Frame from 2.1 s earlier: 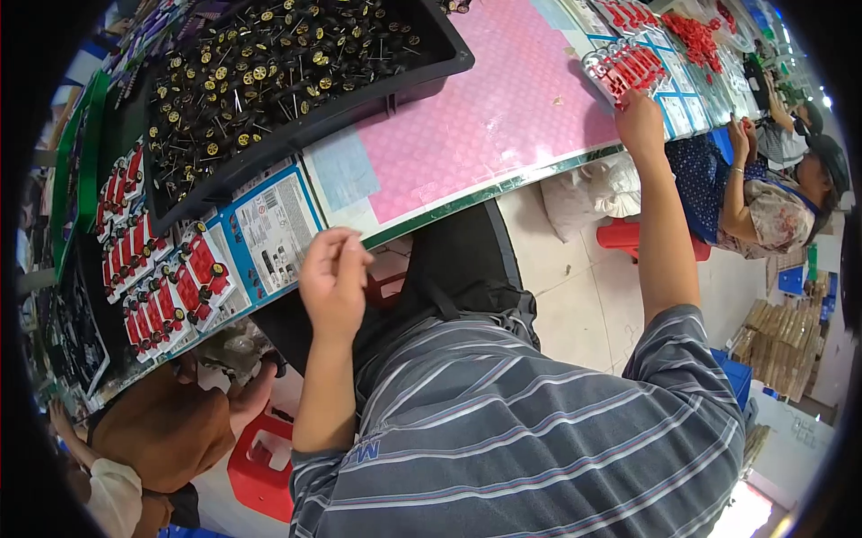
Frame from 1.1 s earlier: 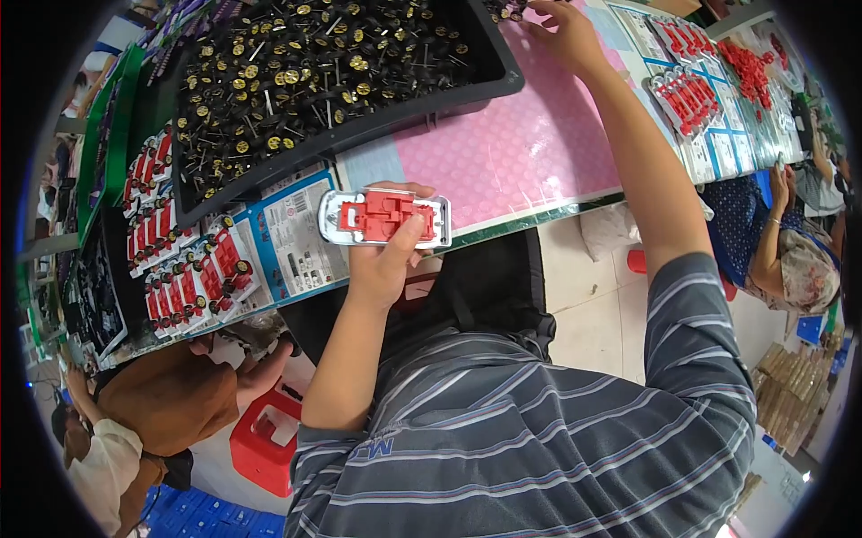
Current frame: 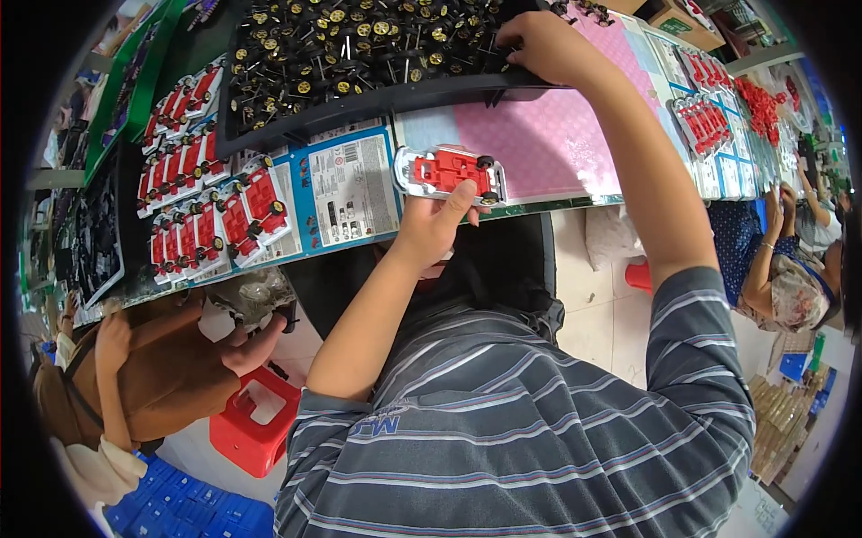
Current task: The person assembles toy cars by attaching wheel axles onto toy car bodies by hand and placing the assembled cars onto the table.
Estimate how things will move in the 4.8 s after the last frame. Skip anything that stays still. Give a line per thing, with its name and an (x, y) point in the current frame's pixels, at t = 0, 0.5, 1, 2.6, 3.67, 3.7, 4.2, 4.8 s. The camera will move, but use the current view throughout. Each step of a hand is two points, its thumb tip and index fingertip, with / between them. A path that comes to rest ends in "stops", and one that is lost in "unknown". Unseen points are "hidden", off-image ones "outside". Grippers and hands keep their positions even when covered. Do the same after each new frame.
red and white toy car: (450, 175) (444, 176) (445, 191) (241, 219) (234, 215) stops
red and white toy car: hidden hidden hidden hidden (693, 131) (696, 132) (514, 192) (435, 181)
axle with black wheels: (488, 179) (480, 181) (488, 215) (242, 241) (236, 238) stops
axle with black wheels: hidden (508, 55) (431, 186) (236, 190) stops
left hand: (470, 182)/(474, 166) (476, 184)/(477, 167) (488, 207)/(490, 187) (165, 257)/(151, 267) (369, 245)/(370, 240) (375, 245)/(376, 242) (517, 233)/(503, 188) (442, 185)/(449, 164)
right hand: (511, 51)/(507, 38) (508, 45)/(509, 37) (443, 158)/(447, 141) (282, 252)/(283, 216) (699, 160)/(706, 146) (700, 161)/(706, 147) (593, 203)/(589, 185) (564, 29)/(566, 22)

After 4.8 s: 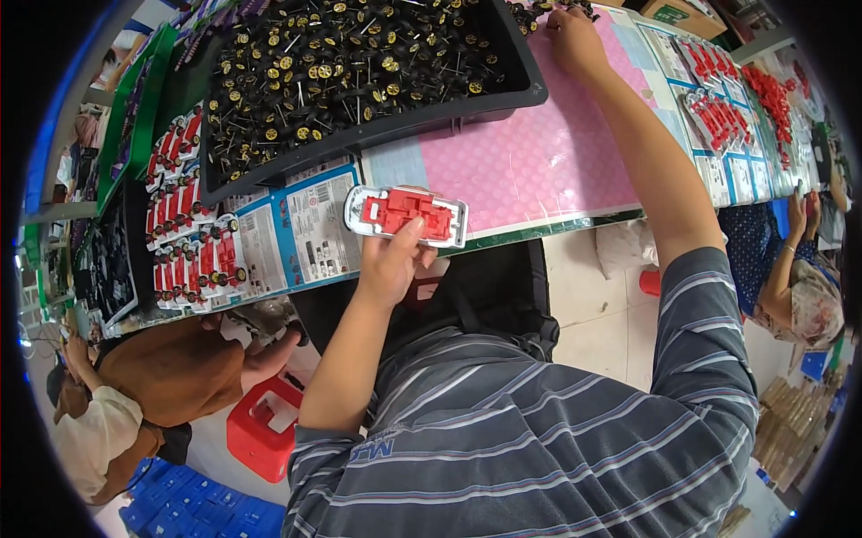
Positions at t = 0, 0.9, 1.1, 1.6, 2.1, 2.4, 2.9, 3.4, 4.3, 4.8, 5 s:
red and white toy car: (407, 217) (378, 209) (376, 210) (386, 212) (391, 214) (387, 213) (387, 215) (384, 218) (291, 259) (281, 264) (266, 268)
axle with black wheels: (555, 19) (413, 215) (410, 217) (425, 213) (427, 218) (423, 217) (421, 221) (376, 243) (316, 274) (295, 276) (275, 284)
axle with black wheels: hidden hidden hidden hidden hidden hidden (483, 31) (378, 212) (274, 243) (267, 243) (256, 241)
left hand: (412, 221)/(423, 197) (402, 213)/(412, 196) (402, 209)/(413, 197) (407, 214)/(417, 204) (410, 214)/(421, 198) (406, 213)/(418, 201) (414, 217)/(425, 213) (436, 226)/(433, 206) (304, 260)/(302, 252) (297, 304)/(281, 288) (290, 303)/(279, 292)
right hand: (552, 31)/(554, 23) (430, 226)/(420, 203) (429, 219)/(420, 207) (434, 191)/(437, 180) (478, 76)/(469, 74) (481, 66)/(476, 62) (471, 31)/(474, 15) (375, 199)/(387, 187) (337, 282)/(329, 241) (307, 289)/(307, 242) (283, 296)/(288, 249)

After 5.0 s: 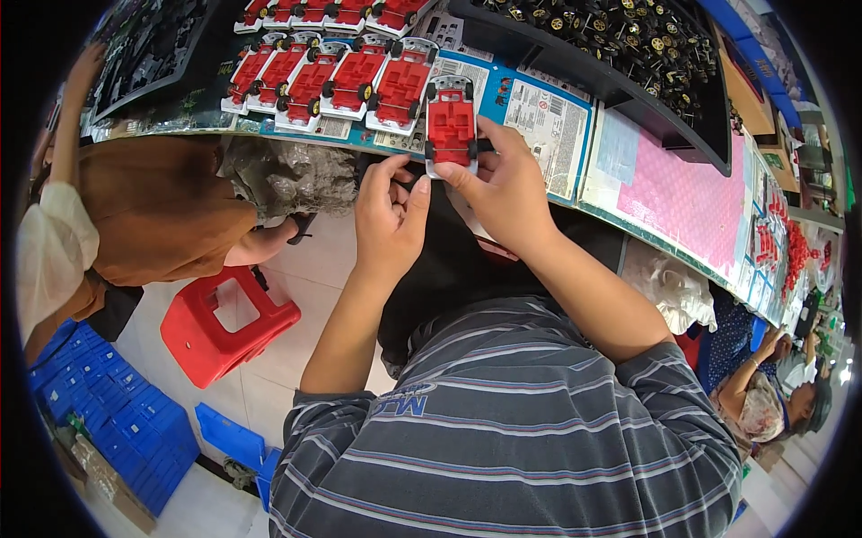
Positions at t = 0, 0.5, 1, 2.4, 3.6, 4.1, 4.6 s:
red and white toy car: (451, 126) (443, 94) (408, 88) stops
axle with black wheels: (451, 151) (439, 117) (401, 110) (401, 110) (401, 110) (401, 110) hidden
axle with black wheels: (450, 91) (446, 65) (416, 59) (416, 59) (416, 59) (416, 59) hidden
left hand: (428, 183)/(411, 163) (278, 126)/(240, 129) (245, 132)/(224, 130) (337, 111)/(341, 129) (392, 172)/(387, 173) (399, 185)/(397, 181) (408, 183)/(398, 185)
right hand: (442, 170)/(469, 125) (425, 138)/(458, 102) (471, 174)/(480, 144) (679, 202)/(687, 189) (545, 232)/(537, 223) (612, 275)/(611, 255) (593, 264)/(588, 243)

